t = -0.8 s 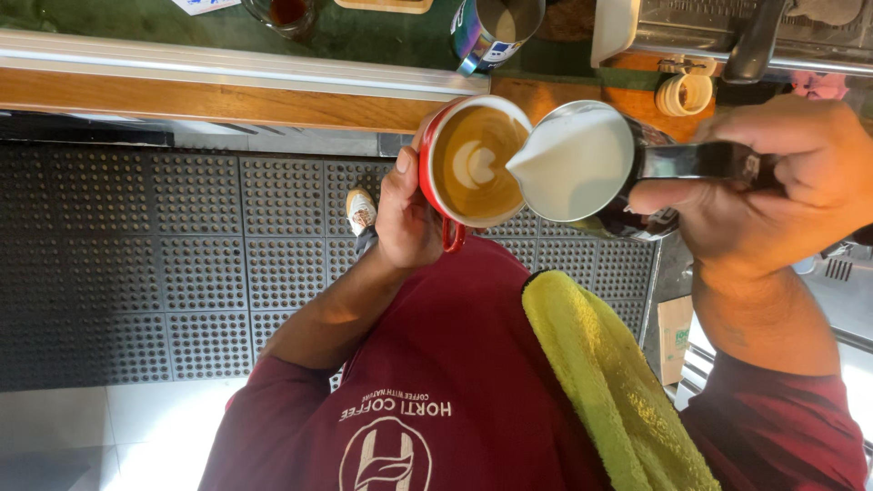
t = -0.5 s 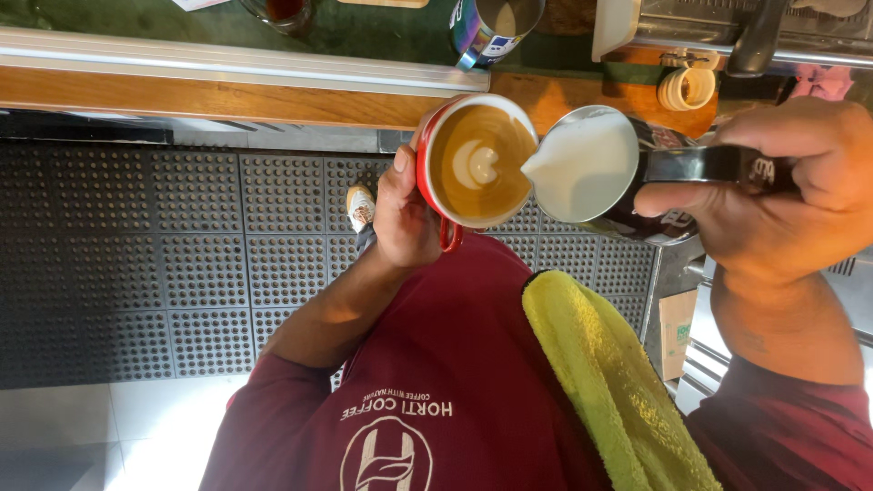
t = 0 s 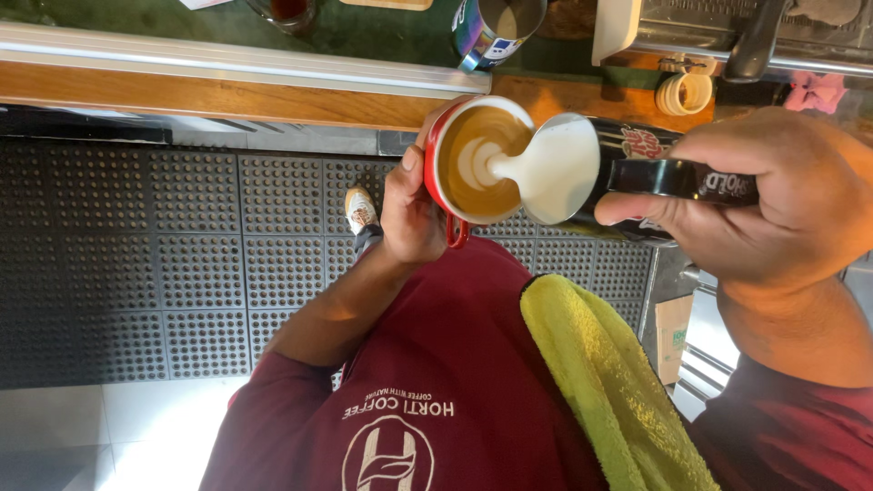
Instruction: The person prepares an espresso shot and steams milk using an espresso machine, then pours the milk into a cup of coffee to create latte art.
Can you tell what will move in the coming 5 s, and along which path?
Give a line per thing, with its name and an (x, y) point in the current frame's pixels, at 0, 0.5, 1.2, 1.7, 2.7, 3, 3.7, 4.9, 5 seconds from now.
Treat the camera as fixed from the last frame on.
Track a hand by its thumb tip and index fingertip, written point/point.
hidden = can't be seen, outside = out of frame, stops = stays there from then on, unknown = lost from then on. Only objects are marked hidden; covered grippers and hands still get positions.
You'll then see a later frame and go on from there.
red coffee cup: (479, 161) (468, 158) (465, 154) (466, 151) (468, 167) (501, 190) (600, 395) (600, 402) (599, 387)
black milk pitcher: (593, 173) (586, 164) (571, 164) (585, 162) (577, 154) (734, 118) (607, 166) (560, 123) (557, 118)
left hand: (407, 148)/(468, 113) (390, 155)/(440, 137) (386, 147)/(446, 111) (385, 141)/(456, 126) (417, 146)/(482, 130) (412, 168)/(476, 161) (417, 372)/(605, 259) (381, 400)/(617, 289) (393, 390)/(599, 289)
right hand: (602, 212)/(679, 144) (631, 207)/(708, 159) (612, 206)/(683, 175) (638, 199)/(709, 147) (754, 173)/(766, 152) (803, 176)/(789, 156) (681, 195)/(666, 198) (597, 156)/(590, 165) (589, 150)/(583, 160)

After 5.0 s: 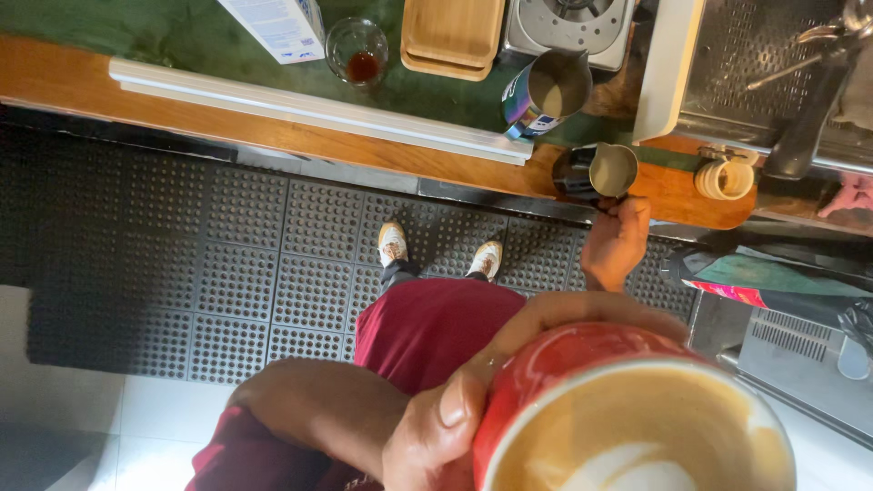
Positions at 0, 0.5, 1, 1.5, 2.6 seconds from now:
red coffee cup: (632, 423) (548, 298) (546, 241) (587, 261) (630, 188)
black milk pitcher: (600, 173) (598, 142) stops
left hand: (454, 393)/(635, 337) (436, 241)/(534, 244) (481, 193)/(509, 217) (541, 205)/(580, 231) (361, 274)/(362, 284)
right hand: (627, 206)/(620, 215) (637, 219)/(652, 202) (554, 328)/(684, 191) (571, 295)/(633, 215) (597, 200)/(674, 191)

